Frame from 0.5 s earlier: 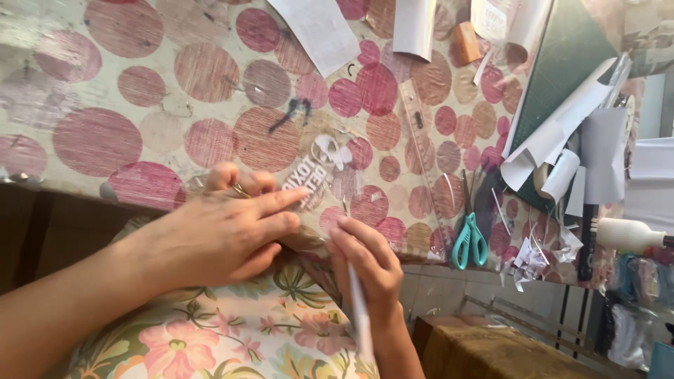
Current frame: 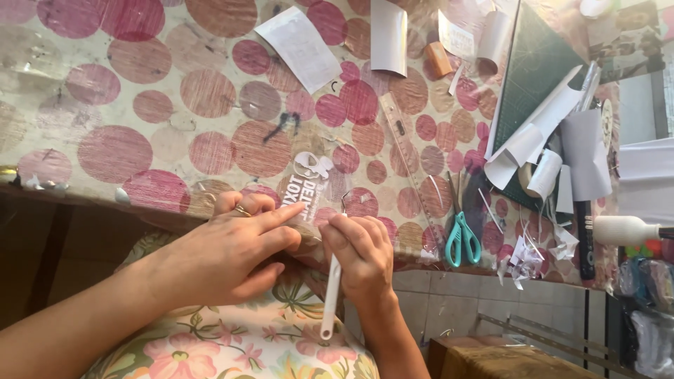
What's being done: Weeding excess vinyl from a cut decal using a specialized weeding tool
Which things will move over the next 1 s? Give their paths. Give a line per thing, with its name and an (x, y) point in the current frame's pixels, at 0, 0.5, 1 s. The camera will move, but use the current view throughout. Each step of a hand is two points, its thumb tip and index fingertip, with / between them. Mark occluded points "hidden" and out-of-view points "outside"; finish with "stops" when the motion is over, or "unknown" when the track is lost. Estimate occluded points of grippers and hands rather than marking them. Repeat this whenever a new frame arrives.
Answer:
left hand: (273, 270)/(289, 249) (272, 269)/(287, 256) (271, 246)/(274, 237)

